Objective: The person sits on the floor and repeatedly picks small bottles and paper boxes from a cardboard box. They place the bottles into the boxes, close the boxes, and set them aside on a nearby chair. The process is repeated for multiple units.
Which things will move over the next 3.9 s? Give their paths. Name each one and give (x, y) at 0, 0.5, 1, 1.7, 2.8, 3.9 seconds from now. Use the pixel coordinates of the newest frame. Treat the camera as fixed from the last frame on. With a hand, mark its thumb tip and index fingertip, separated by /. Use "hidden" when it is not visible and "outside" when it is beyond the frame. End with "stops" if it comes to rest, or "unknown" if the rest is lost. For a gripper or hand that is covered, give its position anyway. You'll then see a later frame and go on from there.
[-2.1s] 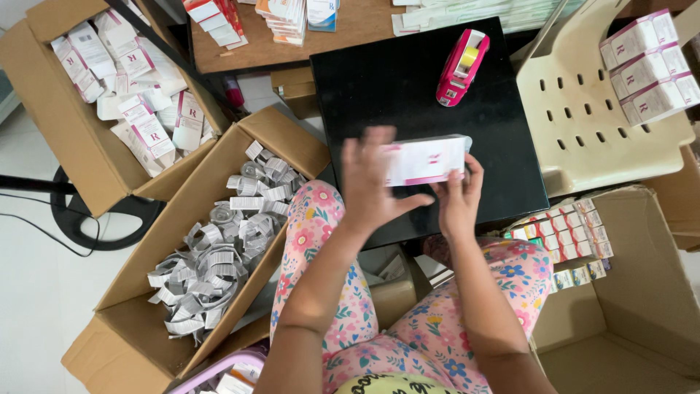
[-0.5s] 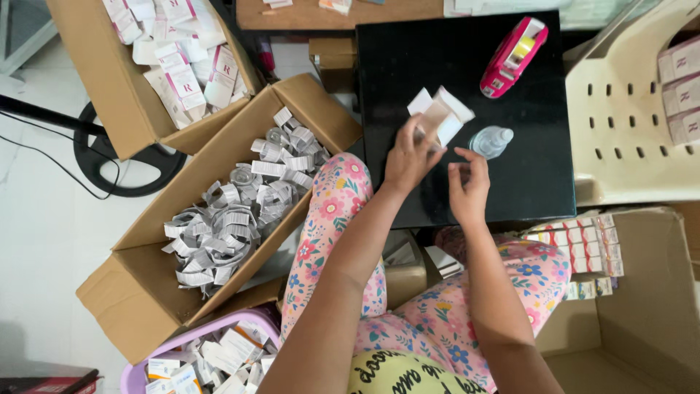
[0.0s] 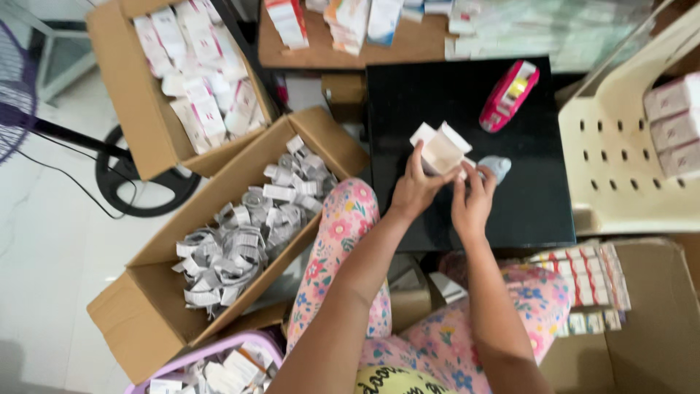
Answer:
white and pink Rx paper box: (440, 151) (446, 150) (457, 150) stops
small clear plastic bottle: hidden hidden hidden (262, 196) (352, 190) (479, 202)
left hand: (441, 178)/(458, 167) (448, 178)/(434, 142) (298, 162)/(288, 153) (271, 190)/(245, 192) (343, 208)/(326, 174) (305, 203)/(304, 200)
right hand: (459, 177)/(464, 162) (453, 182)/(462, 164) (486, 181)/(499, 169) (292, 183)/(293, 170) (335, 203)/(351, 175) (289, 185)/(290, 168)

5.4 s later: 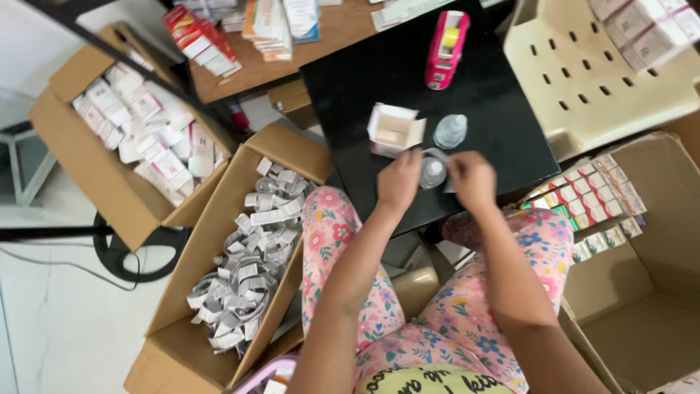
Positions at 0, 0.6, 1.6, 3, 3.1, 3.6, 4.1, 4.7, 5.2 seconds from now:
white and pink Rx paper box: (394, 131) (394, 131) (394, 131) (394, 153) (393, 154) (394, 154) (394, 155) (394, 155) (398, 159)
small clear plastic bottle: (433, 171) (432, 164) (429, 172) (398, 154) (400, 152) (398, 154) stops
folded printed paper leaflet: (441, 158) (433, 154) (412, 175) (382, 159) (383, 159) (381, 160) (383, 160) hidden hidden
left hand: (415, 165)/(418, 156) (425, 179)/(417, 162) (389, 148)/(371, 122) (400, 175)/(386, 125) (400, 176)/(387, 127) (402, 175)/(387, 126) (402, 177)/(388, 126) (400, 178)/(387, 128) (405, 184)/(390, 134)
right hand: (454, 162)/(456, 159) (435, 190)/(448, 155) (422, 192)/(436, 156) (414, 163)/(392, 137) (414, 165)/(393, 136) (407, 173)/(389, 138) (412, 174)/(386, 144) (408, 170)/(389, 140) (409, 162)/(391, 145)

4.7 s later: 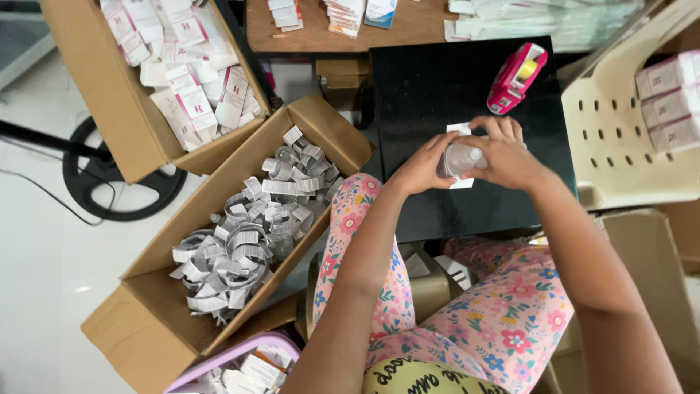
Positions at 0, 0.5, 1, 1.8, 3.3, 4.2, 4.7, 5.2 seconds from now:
white and pink Rx paper box: (457, 159) (460, 164) (468, 159) (468, 161) (471, 167) (675, 90) (688, 66) hidden
left hand: (454, 183)/(458, 131) (456, 190)/(460, 138) (455, 187)/(456, 134) (452, 191)/(457, 137) (463, 187)/(456, 146) (527, 188)/(507, 134) (531, 173)/(508, 119) (338, 141)/(321, 126)
right hand: (467, 178)/(458, 143) (468, 170)/(457, 149) (478, 193)/(474, 171) (456, 194)/(449, 156) (461, 183)/(474, 165) (655, 103)/(677, 83) (639, 102)/(674, 81) (354, 132)/(356, 121)

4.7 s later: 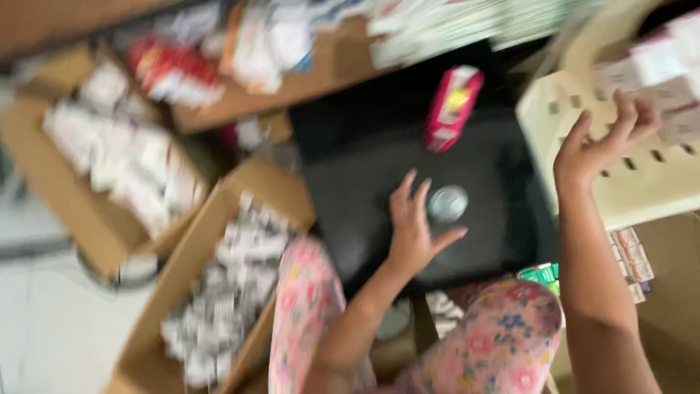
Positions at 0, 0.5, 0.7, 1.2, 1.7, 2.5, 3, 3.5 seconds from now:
small clear plastic bottle: hidden hidden hidden (289, 249) (239, 267) (367, 190) stops
white and pink Rx paper box: (158, 197) (158, 197) (158, 197) (158, 197) (158, 197) (158, 197) (173, 188) (215, 220)
left hand: (464, 228)/(424, 178) (266, 220)/(248, 208) (241, 258)/(231, 254) (310, 246)/(288, 244) (269, 274)/(238, 261) (218, 192)/(189, 193) (209, 183)/(168, 196) (241, 239)/(205, 227)
right hand: (585, 121)/(614, 97) (272, 216)/(271, 205) (253, 249)/(247, 238) (268, 249)/(264, 240) (258, 271)/(257, 227) (330, 190)/(349, 170) (232, 249)/(221, 226) (239, 238)/(240, 218)

